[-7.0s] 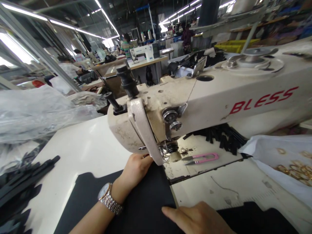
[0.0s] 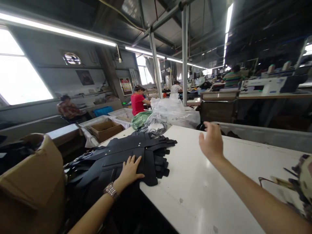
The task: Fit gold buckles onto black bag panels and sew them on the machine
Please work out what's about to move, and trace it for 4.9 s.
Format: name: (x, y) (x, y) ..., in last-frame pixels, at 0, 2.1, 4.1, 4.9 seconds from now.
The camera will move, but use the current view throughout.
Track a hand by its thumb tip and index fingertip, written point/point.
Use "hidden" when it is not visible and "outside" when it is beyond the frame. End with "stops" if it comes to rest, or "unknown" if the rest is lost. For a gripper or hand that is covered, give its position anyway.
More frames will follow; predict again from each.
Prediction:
black bag panel: (128, 162) (179, 155) stops
black bag panel: hidden (250, 220) outside (250, 232)
left hand: (142, 177)/(140, 157) outside outside outside
right hand: (203, 133)/(204, 123) outside unknown

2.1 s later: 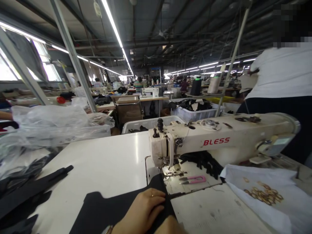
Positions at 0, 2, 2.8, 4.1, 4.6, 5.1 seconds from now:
black bag panel: (122, 211) (149, 211) outside stops
gold buckle: hidden hidden (154, 188) (155, 196) (157, 185) (153, 193)
small black strap loop: hidden hidden (151, 192) (153, 198) (154, 190) (152, 199)
left hand: (162, 203)/(170, 201) (161, 204)/(163, 208) (154, 192)/(155, 197) (154, 196)/(156, 199) (152, 192)/(156, 190) (153, 203)/(152, 197)
right hand: (150, 226)/(152, 217) (239, 173)/(244, 176) (157, 188)/(158, 189) (153, 202)/(156, 194) (156, 187)/(158, 188) (152, 196)/(156, 194)

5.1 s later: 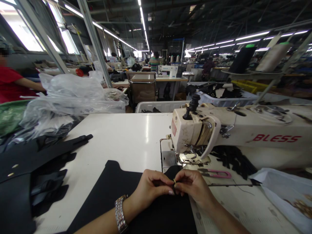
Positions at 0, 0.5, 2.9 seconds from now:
gold buckle: (174, 182) (172, 188) (177, 178)
small black strap loop: (173, 188) (174, 193) (179, 174)
left hand: (174, 193)/(174, 186) (175, 194)/(171, 189) (179, 184)/(171, 179)
right hand: (173, 185)/(176, 182) (171, 192)/(179, 188) (178, 177)/(179, 181)

